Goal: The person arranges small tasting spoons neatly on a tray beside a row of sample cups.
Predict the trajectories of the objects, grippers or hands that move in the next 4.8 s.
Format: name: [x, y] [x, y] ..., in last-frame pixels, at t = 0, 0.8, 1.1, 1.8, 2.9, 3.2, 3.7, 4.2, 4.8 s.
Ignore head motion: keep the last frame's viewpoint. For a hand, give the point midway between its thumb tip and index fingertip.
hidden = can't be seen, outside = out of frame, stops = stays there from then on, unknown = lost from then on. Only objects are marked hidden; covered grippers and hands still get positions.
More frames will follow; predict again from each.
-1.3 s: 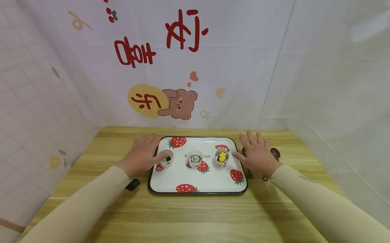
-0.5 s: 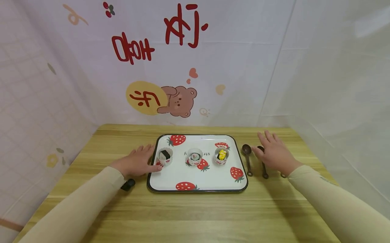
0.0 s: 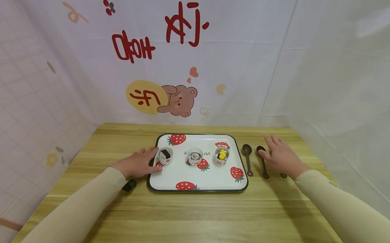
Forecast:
small brown spoon: [278, 158] [278, 158] [278, 158] [278, 159] [277, 156] [272, 153] [260, 147] [249, 146] [237, 146]
right hand: [264, 144] [281, 162] [283, 165] [282, 170] [280, 167] [275, 164] [262, 160] [251, 158] [238, 158]

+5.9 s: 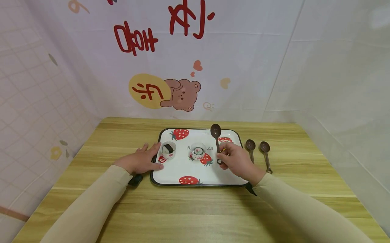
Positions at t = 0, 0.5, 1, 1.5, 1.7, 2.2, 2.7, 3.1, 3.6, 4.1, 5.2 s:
small brown spoon: [217, 142] [211, 142] [206, 139] [194, 138] [190, 140] [186, 146] [184, 149] [182, 152] [181, 157] stops
right hand: [218, 156] [212, 155] [206, 152] [195, 152] [190, 155] [186, 161] [183, 163] [182, 167] [182, 169] [181, 171] [185, 165]

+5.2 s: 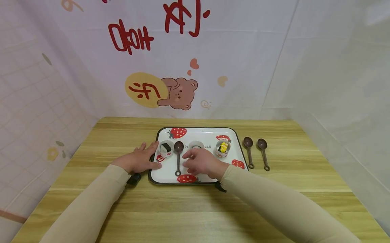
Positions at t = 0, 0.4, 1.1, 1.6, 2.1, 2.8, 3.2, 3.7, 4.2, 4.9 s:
right hand: [183, 164] [191, 156] [218, 148] [230, 145] [240, 143] [253, 144] [256, 145] [263, 149] [269, 154] [271, 161]

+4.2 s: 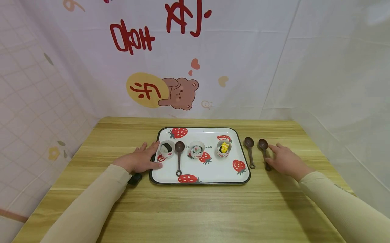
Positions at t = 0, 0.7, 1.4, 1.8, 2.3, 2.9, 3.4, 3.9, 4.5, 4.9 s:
small brown spoon: [264, 153] [264, 153] [265, 154] [265, 154] [266, 154] [266, 153] [266, 149] [264, 141] [256, 138] [254, 137]
right hand: [270, 154] [272, 161] [270, 163] [270, 163] [270, 165] [269, 167] [269, 162] [267, 157] [258, 154] [254, 152]

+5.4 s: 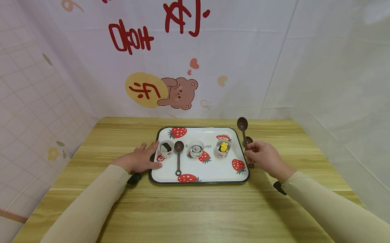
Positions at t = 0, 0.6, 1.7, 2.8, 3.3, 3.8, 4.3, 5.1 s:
small brown spoon: [244, 136] [235, 137] [216, 145] [212, 151] [211, 152] [210, 154] stops
right hand: [247, 152] [237, 154] [218, 164] [214, 170] stops

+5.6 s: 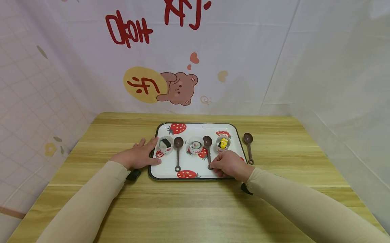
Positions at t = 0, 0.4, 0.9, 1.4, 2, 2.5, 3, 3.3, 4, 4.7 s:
right hand: [212, 169] [211, 167] [212, 165] [214, 164] [216, 161] [220, 158] [226, 154] [231, 151] [241, 147] [247, 148]

